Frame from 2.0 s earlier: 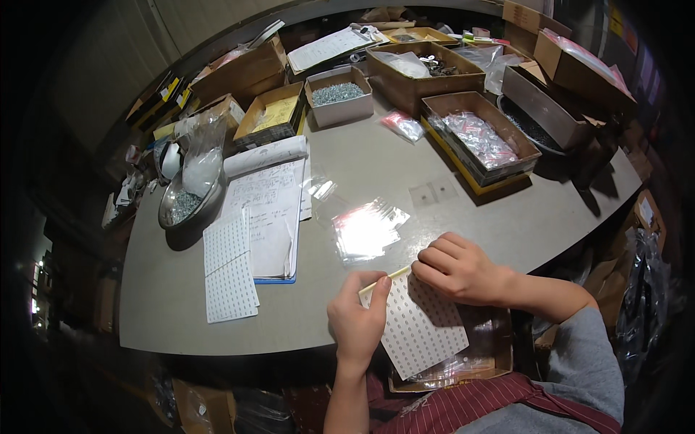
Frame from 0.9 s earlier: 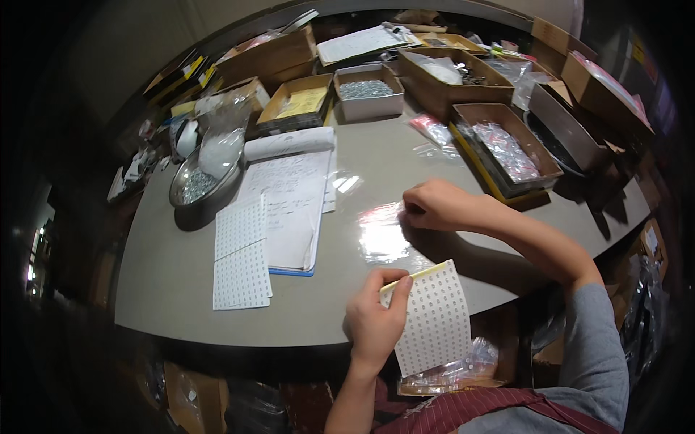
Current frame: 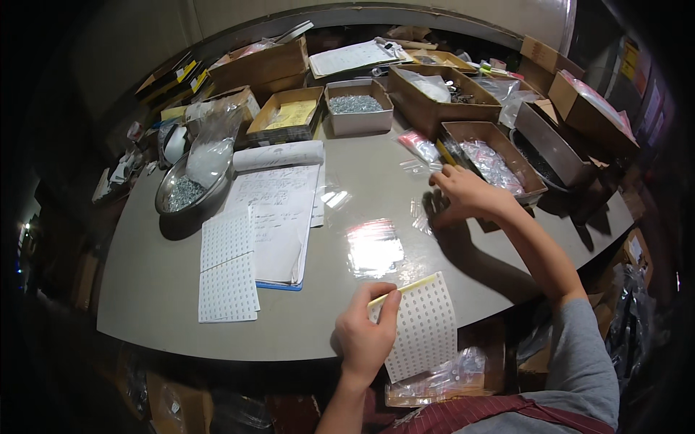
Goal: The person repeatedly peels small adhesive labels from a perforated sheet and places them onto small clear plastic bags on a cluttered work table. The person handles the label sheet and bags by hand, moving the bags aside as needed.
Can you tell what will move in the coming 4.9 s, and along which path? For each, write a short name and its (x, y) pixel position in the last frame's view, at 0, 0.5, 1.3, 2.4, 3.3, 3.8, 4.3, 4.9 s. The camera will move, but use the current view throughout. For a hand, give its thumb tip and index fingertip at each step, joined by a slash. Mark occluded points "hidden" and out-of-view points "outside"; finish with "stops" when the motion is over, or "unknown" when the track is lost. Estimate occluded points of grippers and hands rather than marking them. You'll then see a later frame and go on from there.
white label sheet with yellow backing: (419, 325) (416, 328) (291, 376) (364, 339) (419, 342) (417, 329) stops
small clear plastic bag: hidden (448, 223) (464, 349) hidden hidden hidden hidden hidden
small clear plastic bag: (419, 167) (445, 206) (462, 334) hidden hidden hidden hidden hidden
small clear plastic bag: (424, 216) (433, 216) (454, 347) hidden hidden hidden hidden hidden
small clear plastic bag: hidden hidden hidden hidden hidden (387, 247) (428, 250) (440, 257)
left hand: (395, 295)/(388, 291) (390, 296)/(383, 293) (282, 309)/(295, 292) (333, 299)/(339, 291) (394, 308)/(389, 306) (392, 297)/(385, 295) (389, 309)/(385, 303) (389, 312)/(382, 301)
right hand: (438, 221)/(435, 184) (449, 238)/(430, 213) (469, 364)/(455, 357) (487, 354)/(483, 339) (446, 304)/(444, 291) (405, 251)/(405, 241) (446, 255)/(441, 229) (481, 315)/(463, 288)

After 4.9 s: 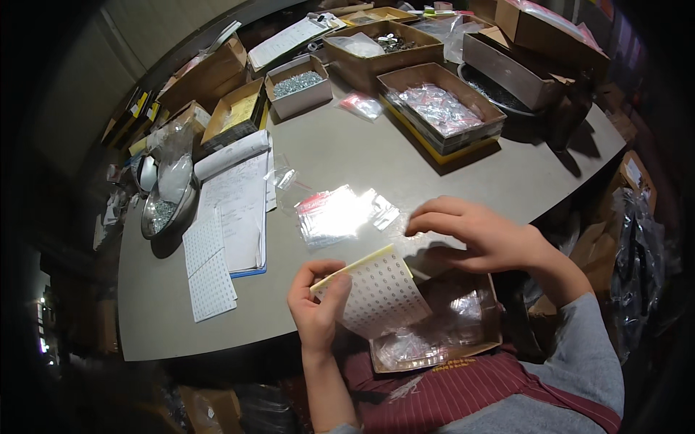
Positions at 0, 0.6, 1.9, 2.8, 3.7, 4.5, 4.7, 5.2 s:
white label sheet with yellow backing: (380, 293) (409, 244) (372, 286) (379, 296) (379, 291) (377, 287) (382, 285) (378, 293)
small clear plastic bag: hidden hidden hidden hidden (339, 205) (364, 191) (375, 166) (368, 158)
left hand: (343, 276)/(337, 266) (332, 279)/(357, 243) (360, 264)/(336, 235) (353, 269)/(351, 263) (352, 259)/(348, 256) (346, 261)/(349, 246) (347, 258)/(347, 246) (343, 255)/(344, 260)
right hand: (445, 264)/(412, 238) (405, 235)/(397, 233) (402, 257)/(376, 226) (387, 261)/(382, 249) (359, 203)/(360, 193) (382, 190)/(381, 176) (392, 198)/(385, 183) (378, 260)/(361, 250)

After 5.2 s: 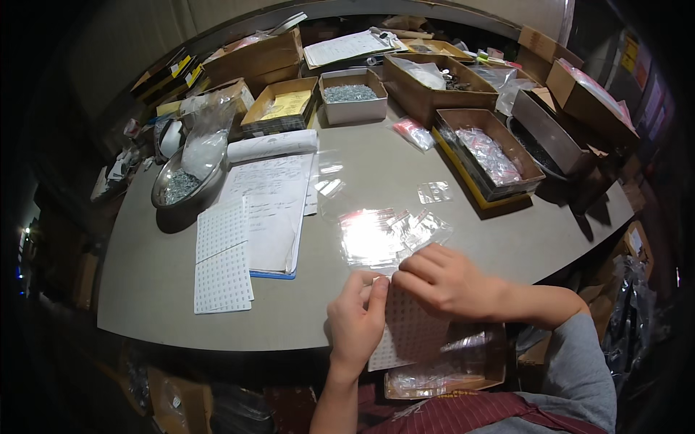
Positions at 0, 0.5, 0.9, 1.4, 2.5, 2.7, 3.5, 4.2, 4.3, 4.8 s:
white label sheet with yellow backing: (409, 323) (416, 320) (415, 325) (417, 322) (423, 326) (422, 321) (425, 314) (408, 324) stops
small clear plastic bag: hidden (400, 230) (391, 230) (424, 203) (419, 180) stops
small clear plastic bag: hidden hidden hidden hidden (385, 233) (395, 225) (439, 214) (444, 215) stops
right hand: (414, 291)/(403, 278) (416, 228)/(416, 219) (397, 227)/(397, 218) (425, 209)/(434, 197) (404, 237)/(401, 226) (409, 229)/(416, 216) (440, 229)/(444, 213) (423, 292)/(418, 276) (423, 288)/(419, 273) (438, 297)/(429, 286)

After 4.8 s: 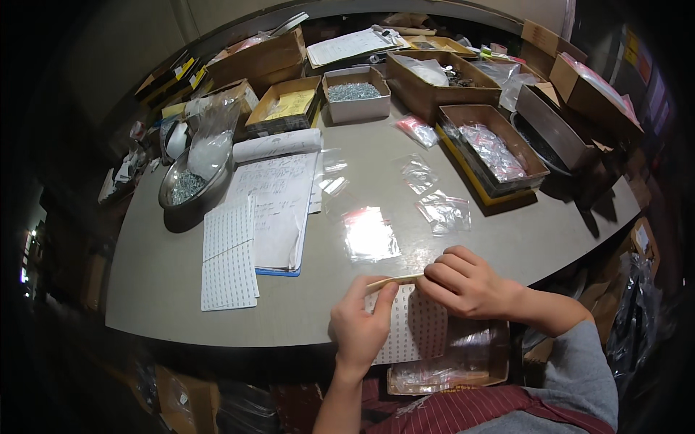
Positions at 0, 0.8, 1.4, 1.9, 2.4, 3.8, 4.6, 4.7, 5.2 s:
white label sheet with yellow backing: (412, 321) (410, 314) (409, 314) (410, 317) (411, 311) (414, 314) (419, 308) (418, 311) (413, 319)
left hand: (391, 284)/(384, 281) (393, 285)/(386, 281) (392, 284)/(384, 279) (389, 284)/(382, 281) (388, 280)/(381, 279) (395, 289)/(391, 279) (385, 286)/(381, 285) (384, 287)/(381, 296) (385, 287)/(382, 283)
right hand: (439, 294)/(430, 283) (411, 218)/(415, 204) (424, 210)/(432, 196) (439, 272)/(437, 264) (451, 290)/(445, 281) (432, 209)/(439, 202) (433, 278)/(422, 251) (436, 279)/(421, 254) (423, 279)/(418, 265)

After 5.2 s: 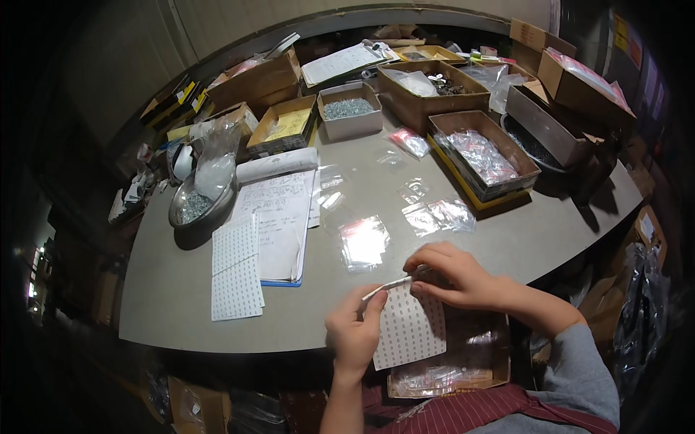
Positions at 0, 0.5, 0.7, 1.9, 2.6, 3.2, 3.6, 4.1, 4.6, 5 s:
small clear plastic bag: hidden hidden hidden (368, 236) (417, 217) (412, 224) hidden hidden hidden hidden
small clear plastic bag: hidden hidden hidden hidden hidden hidden hidden (402, 224) (417, 213) (424, 218)
right hand: (417, 285)/(412, 272) (422, 295)/(405, 286) (413, 274)/(405, 267) (380, 234)/(383, 222) (429, 219)/(430, 203) (407, 290)/(390, 277) (395, 247)/(392, 238) (403, 225)/(405, 213) (418, 225)/(423, 210) (401, 293)/(385, 275)

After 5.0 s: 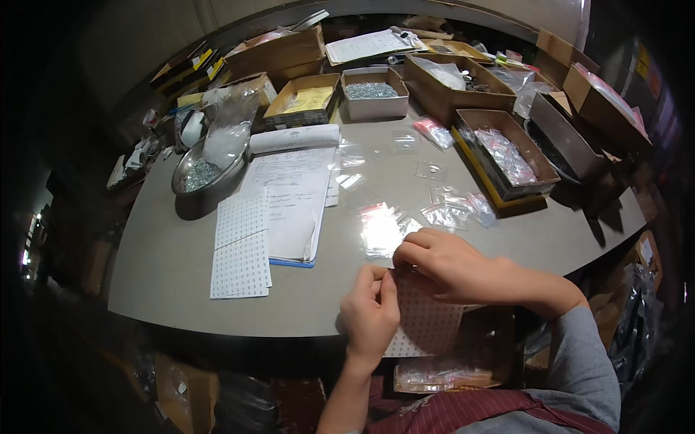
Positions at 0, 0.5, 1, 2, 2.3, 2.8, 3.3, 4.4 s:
small clear plastic bag: hidden hidden (414, 212) (443, 223) (442, 221) (442, 221) (442, 221) hidden
right hand: (417, 285)/(403, 265) (425, 279)/(417, 268) (425, 212)/(432, 200) (469, 219)/(466, 207) (455, 251)/(439, 235) (405, 285)/(403, 270) (419, 291)/(405, 270) (445, 221)/(447, 202)

